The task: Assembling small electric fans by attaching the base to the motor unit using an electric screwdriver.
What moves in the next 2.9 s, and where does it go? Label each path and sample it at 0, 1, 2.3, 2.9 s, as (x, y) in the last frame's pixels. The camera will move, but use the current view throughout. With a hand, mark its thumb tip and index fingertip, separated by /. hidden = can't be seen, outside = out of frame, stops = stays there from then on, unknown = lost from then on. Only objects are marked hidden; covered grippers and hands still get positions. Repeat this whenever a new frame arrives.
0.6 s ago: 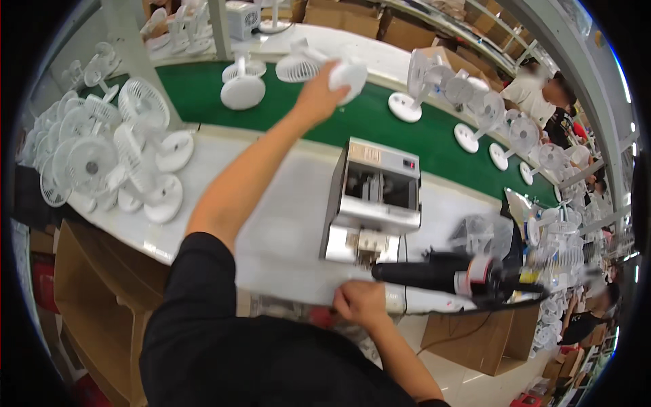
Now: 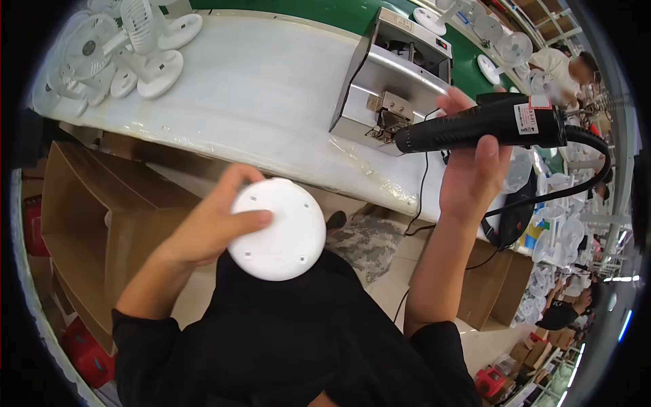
small white fan with round base: (277, 229) (326, 214) (336, 215) (335, 209)
black electric screwdriver: (480, 126) (529, 153) (480, 252) (536, 185)
left hand: (267, 213)/(265, 175) (321, 207)/(321, 178) (330, 212)/(330, 182) (327, 204)/(327, 173)
right hand: (492, 137)/(498, 97) (565, 131)/(542, 82) (448, 257)/(458, 184) (573, 198)/(566, 123)

